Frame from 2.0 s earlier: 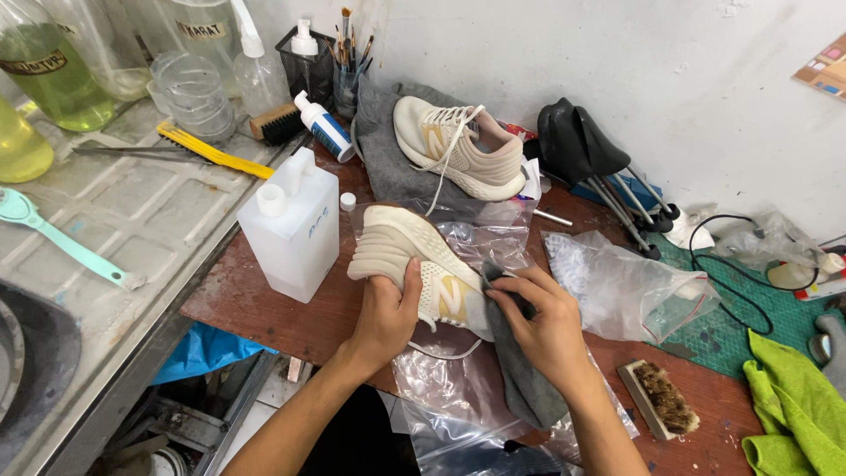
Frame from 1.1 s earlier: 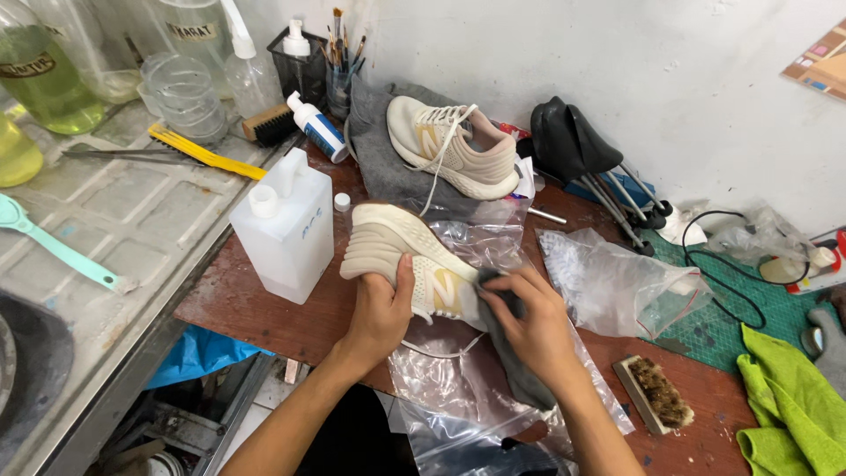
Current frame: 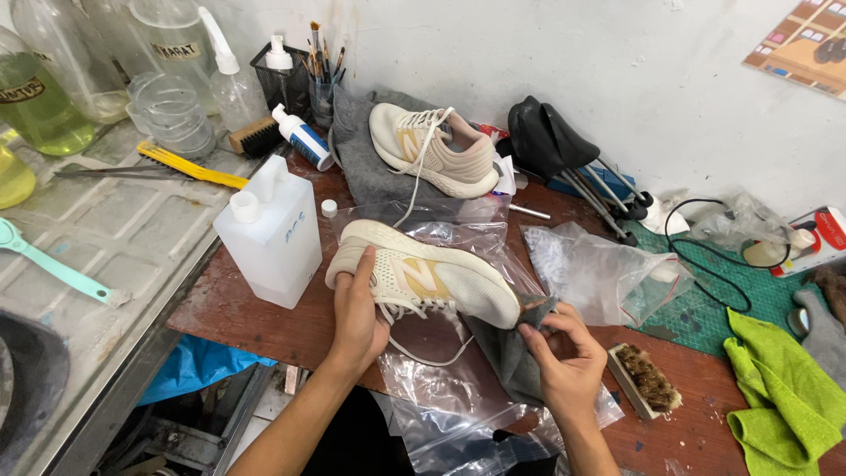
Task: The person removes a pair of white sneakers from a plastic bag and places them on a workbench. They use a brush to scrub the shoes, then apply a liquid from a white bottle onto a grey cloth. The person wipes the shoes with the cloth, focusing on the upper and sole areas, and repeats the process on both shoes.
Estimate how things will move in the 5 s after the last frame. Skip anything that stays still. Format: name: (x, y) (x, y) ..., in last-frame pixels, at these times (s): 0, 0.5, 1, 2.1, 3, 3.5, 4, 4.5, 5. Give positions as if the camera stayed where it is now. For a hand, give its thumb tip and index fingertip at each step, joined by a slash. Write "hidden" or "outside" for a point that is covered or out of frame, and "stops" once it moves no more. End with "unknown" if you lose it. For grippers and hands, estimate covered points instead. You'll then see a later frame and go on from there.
white sneaker with yellow logo: (420, 276) (410, 283) (422, 287) (441, 280) (452, 297) (450, 290) (457, 286) (455, 280) (479, 299)
dark grey wiping cloth: (514, 348) (508, 346) (506, 350) (518, 346) (601, 351) (617, 362) (596, 391) (554, 391) (544, 373)
left hand: (370, 256)/(378, 248) (381, 290)/(377, 267) (436, 325)/(446, 302) (425, 260)/(431, 244) (426, 308)/(428, 276) (418, 315)/(423, 261) (431, 313)/(436, 284) (418, 298)/(412, 260) (428, 287)/(450, 294)
right hand: (525, 335)/(535, 328) (497, 330)/(504, 325) (503, 320)/(509, 311) (540, 326)/(559, 300) (702, 313)/(714, 334) (735, 340)/(752, 325) (661, 366)/(666, 357) (595, 354)/(587, 344) (606, 321)/(601, 311)

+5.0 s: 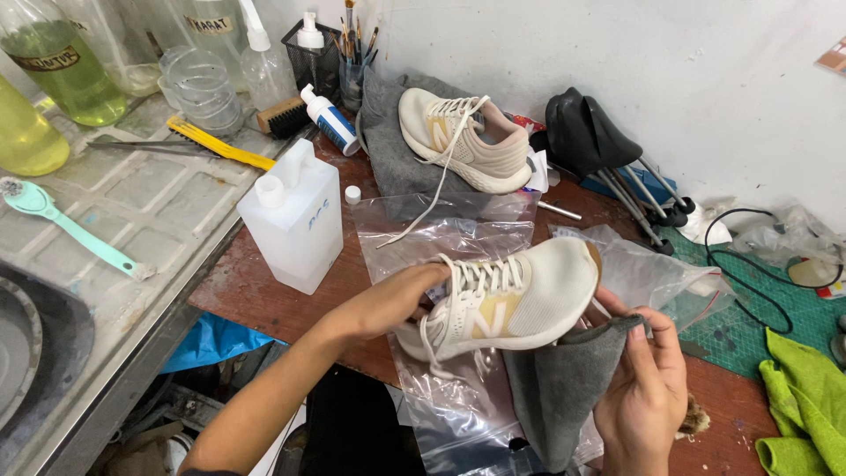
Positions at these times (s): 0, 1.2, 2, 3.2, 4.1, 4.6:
white sneaker with yellow logo: (502, 300) (505, 263) (507, 260) (516, 261) stops
dark grey wiping cloth: (566, 383) (499, 368) (488, 356) (504, 351) (502, 353) (522, 353)
left hand: (449, 284)/(472, 292) (456, 318)/(483, 275) (463, 297)/(479, 276) (481, 304)/(501, 281) (479, 309)/(501, 280) (477, 310)/(494, 277)
right hand: (639, 335)/(634, 324) (498, 335)/(500, 324) (490, 321)/(487, 306) (504, 303)/(503, 291) (495, 314)/(496, 298) (522, 306)/(522, 289)

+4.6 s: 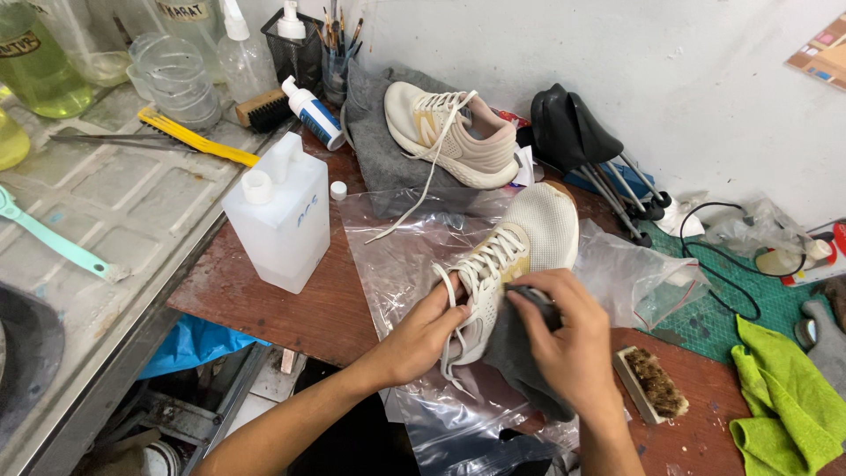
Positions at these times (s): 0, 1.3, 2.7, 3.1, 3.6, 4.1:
white sneaker with yellow logo: (510, 262) (500, 258) (480, 253) (478, 252) (481, 250) (495, 264)
dark grey wiping cloth: (517, 350) (510, 352) (507, 354) (500, 348) (501, 346) (541, 349)
left hand: (472, 309)/(487, 275) (466, 301)/(476, 261) (441, 289)/(448, 254) (440, 286)/(447, 253) (446, 287)/(456, 255) (461, 297)/(474, 279)
right hand: (516, 304)/(515, 287) (508, 305)/(510, 299) (483, 328)/(488, 313) (472, 324)/(476, 313) (476, 322)/(478, 311) (573, 342)/(573, 331)

